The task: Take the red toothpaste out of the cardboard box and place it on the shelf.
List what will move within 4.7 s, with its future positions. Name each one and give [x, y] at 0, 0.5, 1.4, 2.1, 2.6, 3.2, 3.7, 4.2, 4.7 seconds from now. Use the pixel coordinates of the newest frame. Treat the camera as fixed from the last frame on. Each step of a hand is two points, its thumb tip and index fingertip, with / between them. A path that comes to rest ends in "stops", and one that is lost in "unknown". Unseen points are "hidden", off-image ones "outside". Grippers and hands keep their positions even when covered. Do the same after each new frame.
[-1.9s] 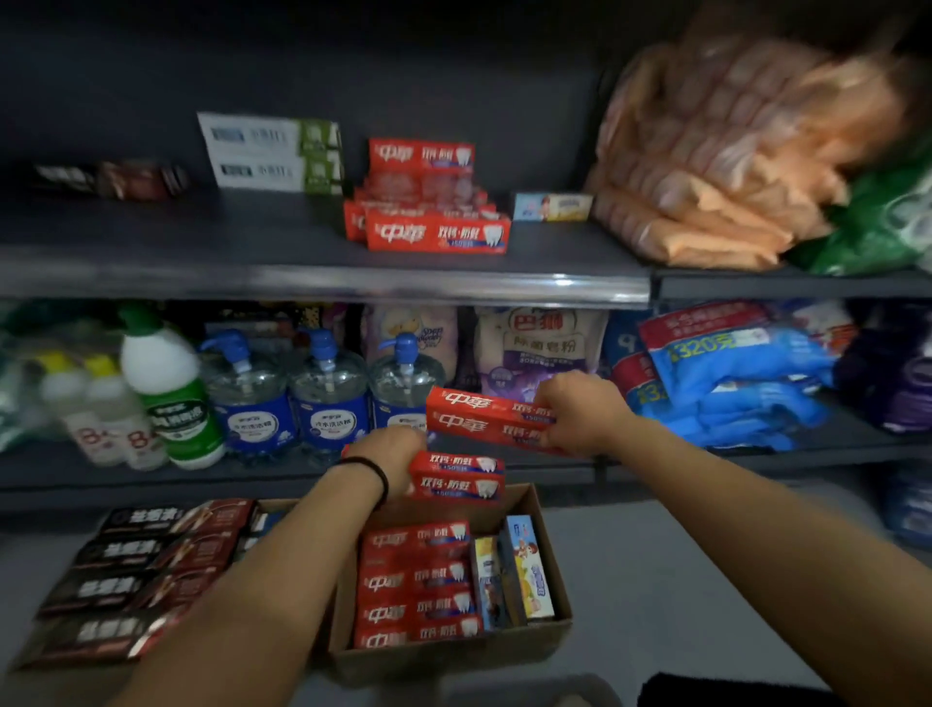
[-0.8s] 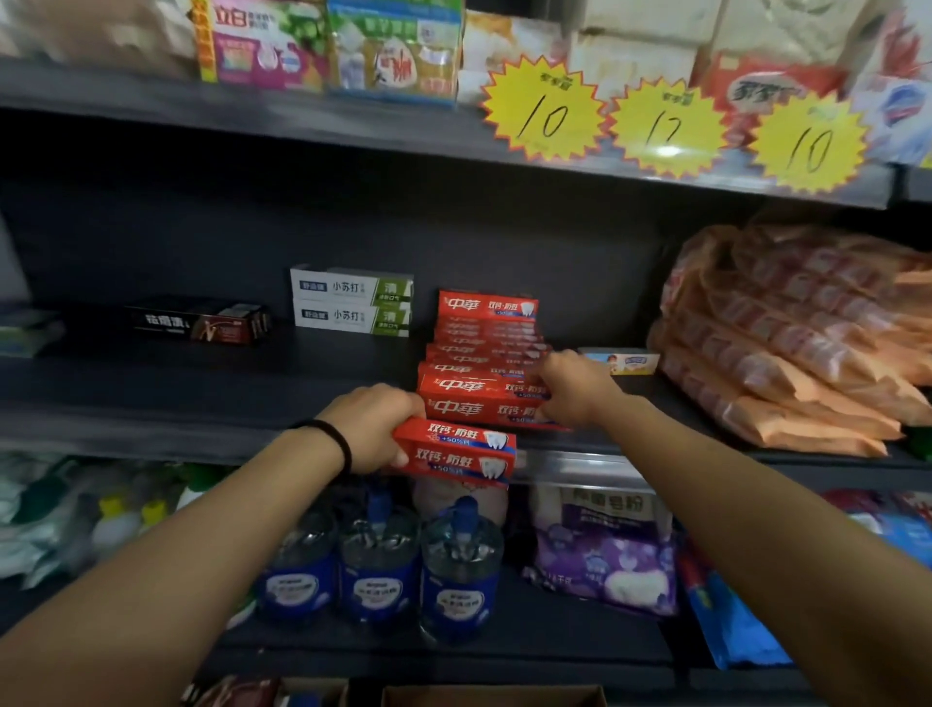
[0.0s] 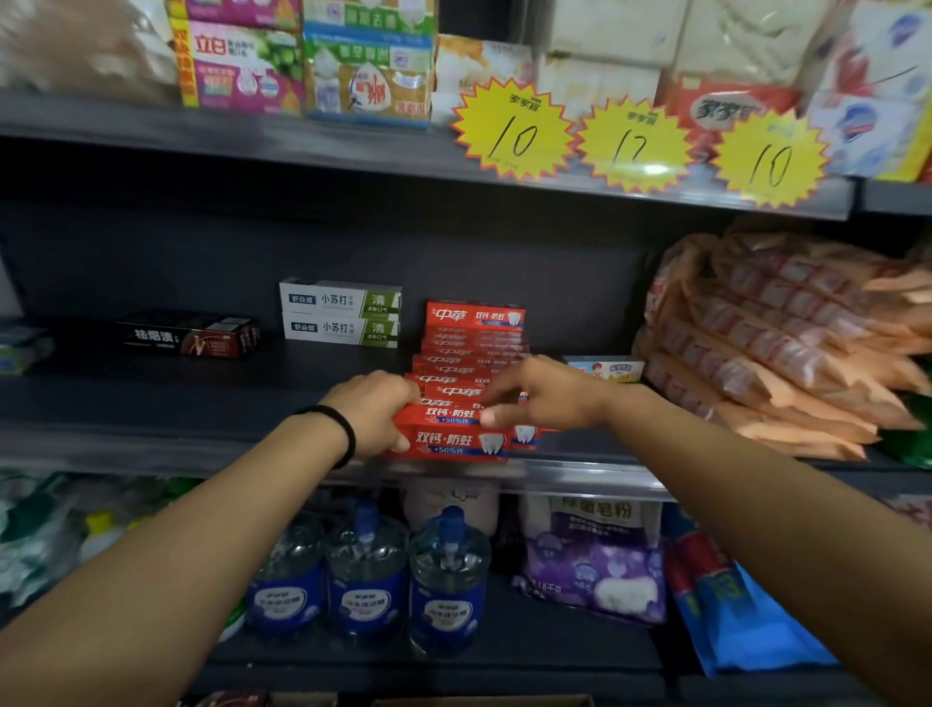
red toothpaste box: [440, 431] [476, 368] [478, 324] stops
left hand: [412, 447]/[422, 411] [422, 365]/[430, 333] [437, 318]/[443, 310] [432, 312]/[433, 316] [456, 324]/[459, 315] [480, 504]/[482, 446] outside outside outside
right hand: [480, 420]/[483, 415] [534, 373]/[527, 352] [521, 328]/[521, 312] [512, 319]/[513, 309] [506, 328]/[511, 304] [520, 491]/[519, 432] outside outside outside

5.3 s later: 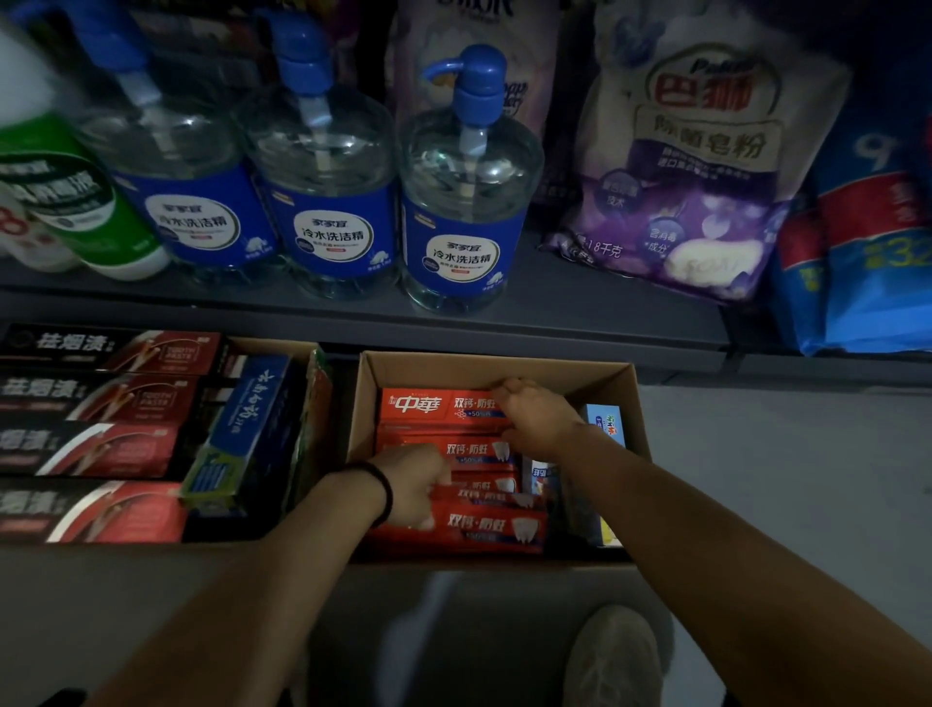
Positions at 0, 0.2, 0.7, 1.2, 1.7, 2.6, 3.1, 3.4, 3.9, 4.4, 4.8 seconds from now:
red toothpaste box: [459, 520] [452, 469] [406, 351] [398, 340] [416, 221] hidden hidden outside outside outside outside
red toothpaste box: [447, 407] [447, 407] [446, 411] [443, 410] [513, 354] hidden hidden outside outside outside outside
left hand: [430, 521]/[447, 490] [430, 475]/[447, 442] [387, 366]/[395, 327] [382, 360]/[387, 318] [360, 253]/[388, 193] unknown
right hand: [498, 431]/[488, 389] [496, 420]/[494, 392] [488, 436]/[483, 388] [477, 421]/[480, 387] [583, 376]/[590, 320] unknown

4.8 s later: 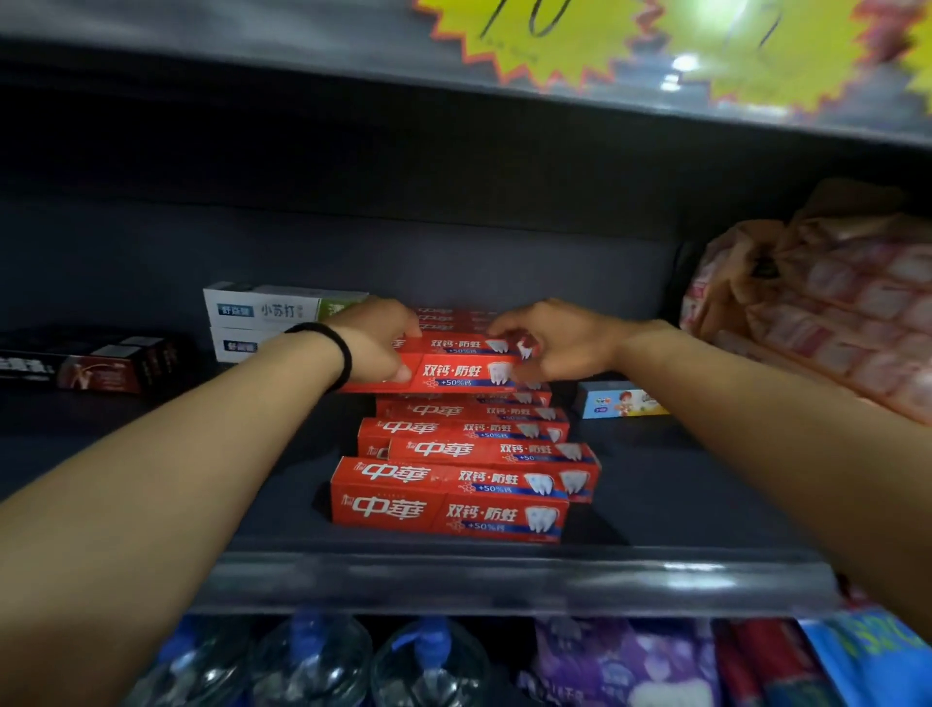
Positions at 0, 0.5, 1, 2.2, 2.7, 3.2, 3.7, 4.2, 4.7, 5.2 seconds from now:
red toothpaste box: [437, 366] [469, 358] [463, 358] stops
left hand: [411, 374]/[423, 342] [416, 363]/[425, 329] [414, 355]/[426, 337] [435, 359]/[439, 327] [500, 597]/[503, 483] outside outside outside outside outside
right hand: [500, 376]/[480, 342] [530, 367]/[519, 345] [519, 364]/[514, 343] [515, 369]/[509, 329] [572, 539]/[567, 437] outside outside outside outside outside

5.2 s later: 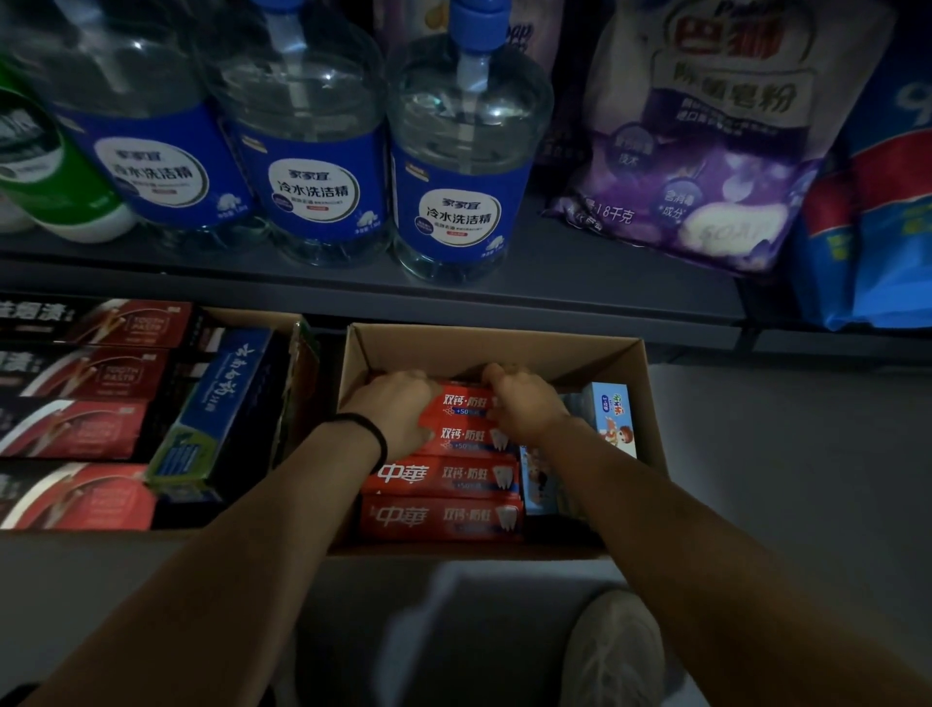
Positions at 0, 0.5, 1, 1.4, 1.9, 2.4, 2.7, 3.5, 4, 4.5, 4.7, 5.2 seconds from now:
red toothpaste box: [441, 399] [442, 400] [486, 388] [512, 379] [511, 376] [526, 374] [594, 325] hidden hidden outside outside outside
red toothpaste box: [441, 436] [441, 436] [441, 436] [441, 436] [447, 436] [454, 440] [482, 422] hidden hidden hidden outside outside
left hand: [437, 430]/[445, 393] [428, 427]/[436, 394] [424, 440]/[437, 394] [422, 450]/[427, 410] [428, 453]/[429, 410] [432, 459]/[452, 413] [433, 434]/[458, 379] unknown
right hand: [487, 402]/[483, 375] [484, 406]/[483, 377] [522, 393]/[534, 364] [548, 390]/[561, 354] [549, 387]/[562, 354] [566, 392]/[580, 360] [660, 354]/[683, 305] unknown

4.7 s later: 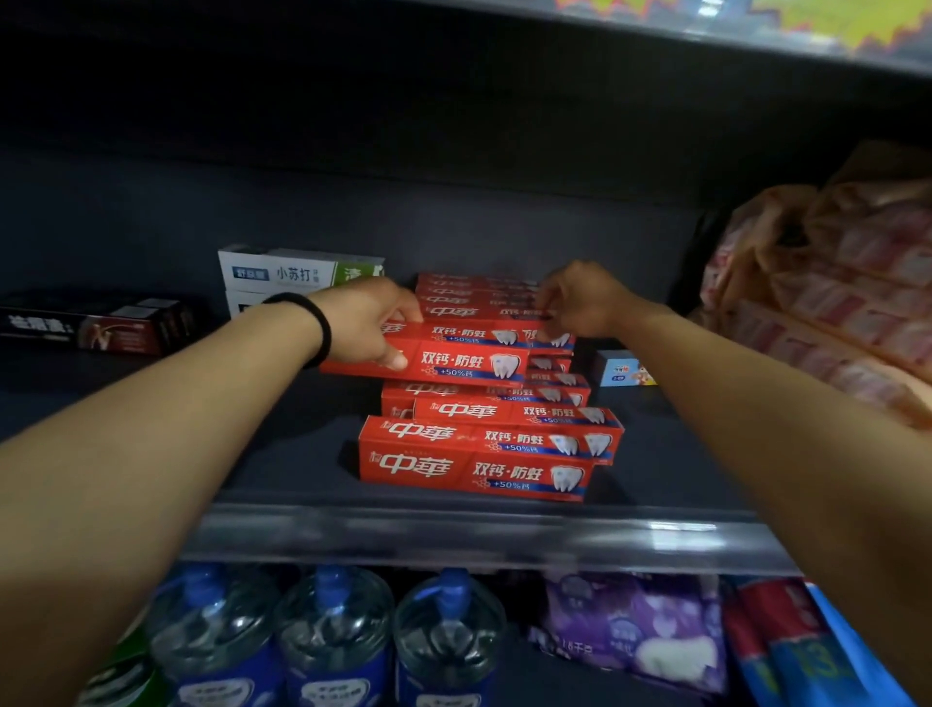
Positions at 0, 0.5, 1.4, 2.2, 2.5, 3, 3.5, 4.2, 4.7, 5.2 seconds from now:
red toothpaste box: [427, 353] [433, 353] [492, 351] [488, 347] [488, 347] [495, 352] [495, 352] hidden hidden hidden
left hand: [408, 365]/[424, 324] [411, 365]/[429, 325] [424, 346]/[438, 315] [428, 328]/[438, 314] [428, 328]/[437, 310] [448, 373]/[455, 329] outside/[548, 677] outside outside outside
right hand: [539, 339]/[538, 316] [530, 335]/[528, 310] [567, 365]/[552, 342] [550, 351]/[547, 326] [550, 350]/[547, 324] [563, 380]/[558, 329] outside/[660, 610] outside outside outside

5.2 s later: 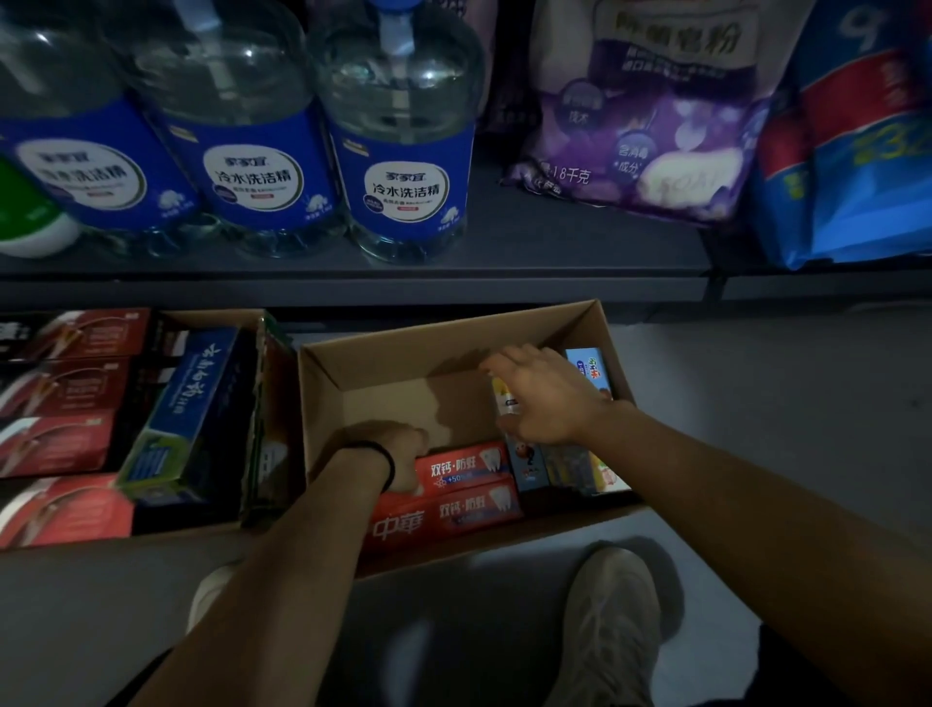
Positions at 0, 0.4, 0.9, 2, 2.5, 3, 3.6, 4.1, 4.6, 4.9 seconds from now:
red toothpaste box: [437, 472] [441, 484] [419, 434] [377, 339] [390, 341] [386, 340] [317, 240] hidden hidden hidden
red toothpaste box: [443, 516] [443, 516] [443, 516] [441, 537] [436, 521] [431, 495] [479, 420] hidden hidden hidden
open brown cardboard box: [469, 434] [465, 450] [482, 474] [471, 461] stops
left hand: [420, 492]/[424, 460] [428, 503]/[429, 469] [413, 453]/[416, 411] [365, 361]/[371, 312] [374, 362]/[382, 313] [373, 360]/[381, 311] [290, 285]/[296, 201] unknown
right hand: [494, 416]/[474, 356] [502, 422]/[484, 363] [534, 398]/[522, 324] [466, 532]/[438, 475] [461, 518]/[434, 470] [466, 502]/[436, 456] [535, 453]/[521, 377] outside unknown

